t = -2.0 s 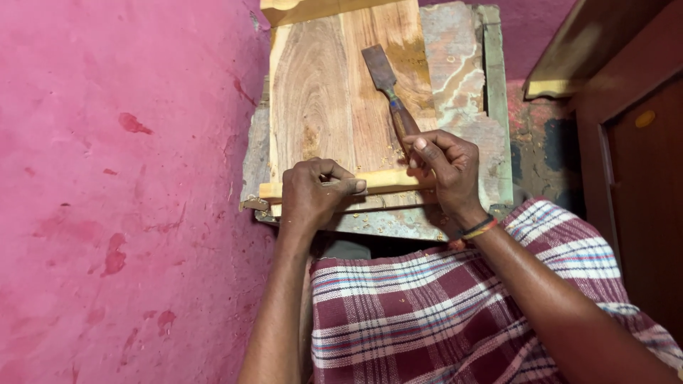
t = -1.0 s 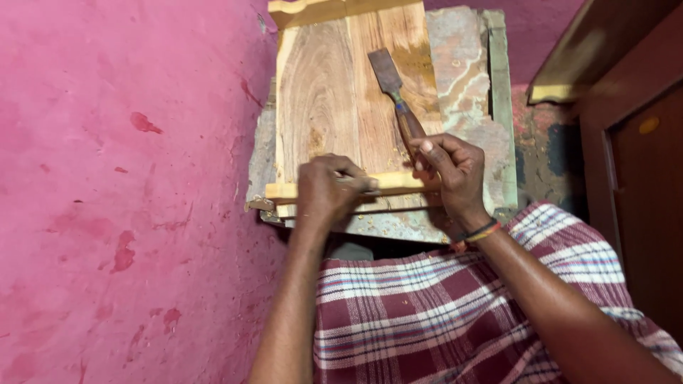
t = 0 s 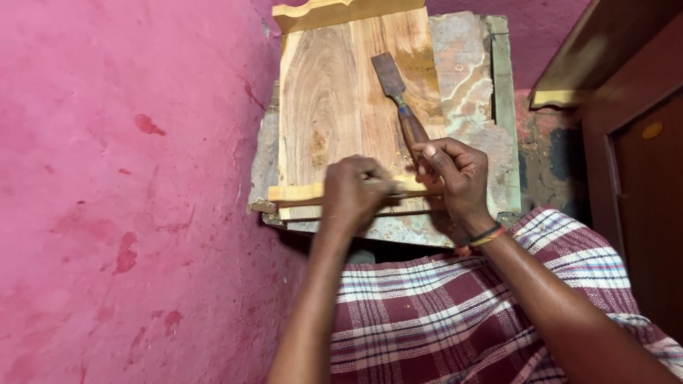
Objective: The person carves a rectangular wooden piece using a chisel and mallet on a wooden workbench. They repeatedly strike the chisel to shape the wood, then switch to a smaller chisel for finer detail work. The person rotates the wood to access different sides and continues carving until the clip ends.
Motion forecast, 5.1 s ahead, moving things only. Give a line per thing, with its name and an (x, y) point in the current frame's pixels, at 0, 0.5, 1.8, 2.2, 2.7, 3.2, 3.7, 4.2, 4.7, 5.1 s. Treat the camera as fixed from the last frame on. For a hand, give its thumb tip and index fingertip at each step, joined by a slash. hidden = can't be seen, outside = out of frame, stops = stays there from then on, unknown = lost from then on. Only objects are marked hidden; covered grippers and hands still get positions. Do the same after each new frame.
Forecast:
small brown sandpaper strip: (378, 181) (380, 179) (378, 180) (363, 179) (366, 181) (386, 182) (392, 182) stops
left hand: (397, 185)/(387, 186) (399, 184)/(388, 185) (397, 184)/(388, 186) (383, 185)/(373, 184) (388, 184)/(378, 183) (407, 184)/(396, 184) (412, 192)/(395, 187) (411, 189)/(395, 184) (411, 190)/(395, 184) (411, 184)/(397, 181)

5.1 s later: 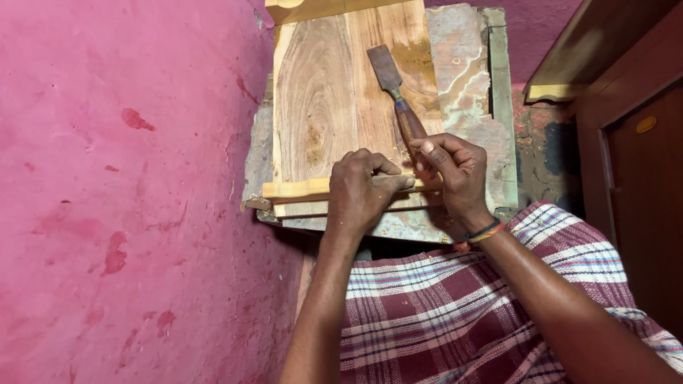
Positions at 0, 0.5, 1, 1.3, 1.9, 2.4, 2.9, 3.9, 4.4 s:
small brown sandpaper strip: (388, 176) (387, 176) (380, 178) (392, 176) (381, 181) (373, 183) (340, 187) hidden hidden
left hand: (409, 181)/(394, 178) (411, 185)/(392, 181) (400, 184)/(385, 182) (409, 183)/(395, 180) (402, 186)/(388, 183) (398, 188)/(380, 185) (363, 195)/(344, 188) (374, 192)/(362, 185) (386, 191)/(374, 184)

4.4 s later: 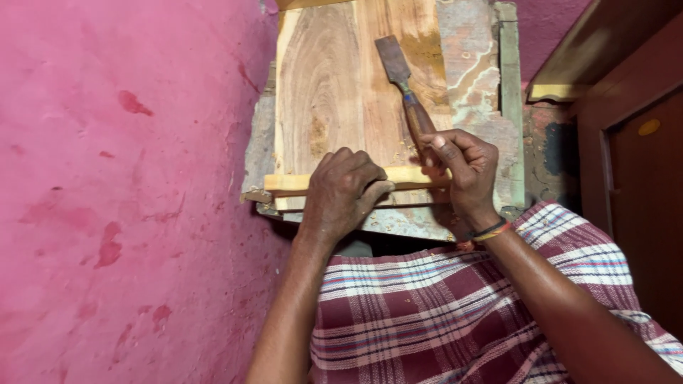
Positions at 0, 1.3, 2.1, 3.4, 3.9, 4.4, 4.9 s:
small brown sandpaper strip: hidden hidden hidden (339, 168) (423, 142) (434, 251) hidden
left hand: (392, 190)/(380, 183) (402, 188)/(386, 186) (411, 190)/(398, 186) (370, 158)/(355, 162) (412, 143)/(414, 140) (410, 171)/(404, 171) (420, 218)/(411, 219)
right hand: (439, 140)/(426, 141) (438, 141)/(426, 141) (435, 141)/(421, 141) (435, 142)/(423, 143) (439, 141)/(425, 138) (456, 128)/(430, 128) (457, 128)/(429, 133)

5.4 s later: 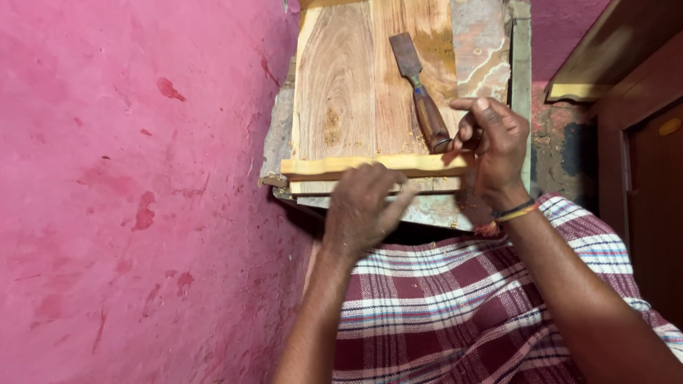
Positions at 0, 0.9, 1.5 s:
left hand: (414, 194)/(400, 188) (467, 310)/(463, 307) (453, 287)/(445, 282)

